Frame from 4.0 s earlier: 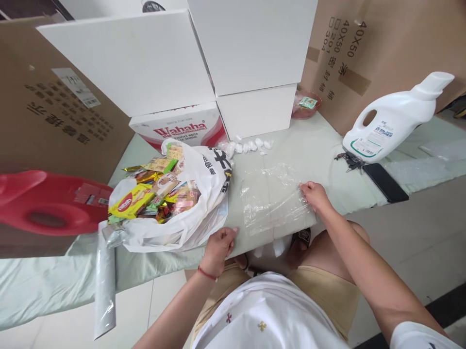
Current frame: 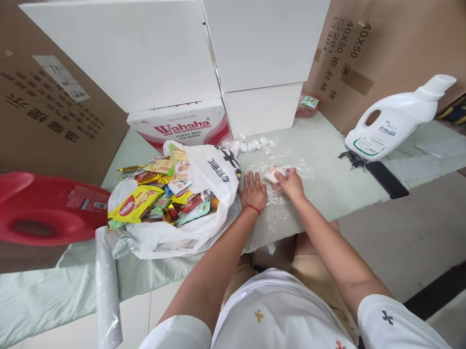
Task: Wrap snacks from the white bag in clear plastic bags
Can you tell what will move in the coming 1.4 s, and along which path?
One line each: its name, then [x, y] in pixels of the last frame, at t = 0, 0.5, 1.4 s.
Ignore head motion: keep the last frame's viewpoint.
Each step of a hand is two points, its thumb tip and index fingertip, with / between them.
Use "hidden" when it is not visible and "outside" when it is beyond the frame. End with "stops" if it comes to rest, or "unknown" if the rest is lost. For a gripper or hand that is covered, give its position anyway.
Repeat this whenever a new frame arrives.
pink and white wrapped snack: [275, 175] [279, 182] [281, 183]
left hand: [264, 183]/[257, 173] [262, 184]/[253, 174] [247, 192]/[250, 177]
right hand: [277, 172]/[284, 172] [292, 176]/[290, 181] [272, 226]/[270, 227]

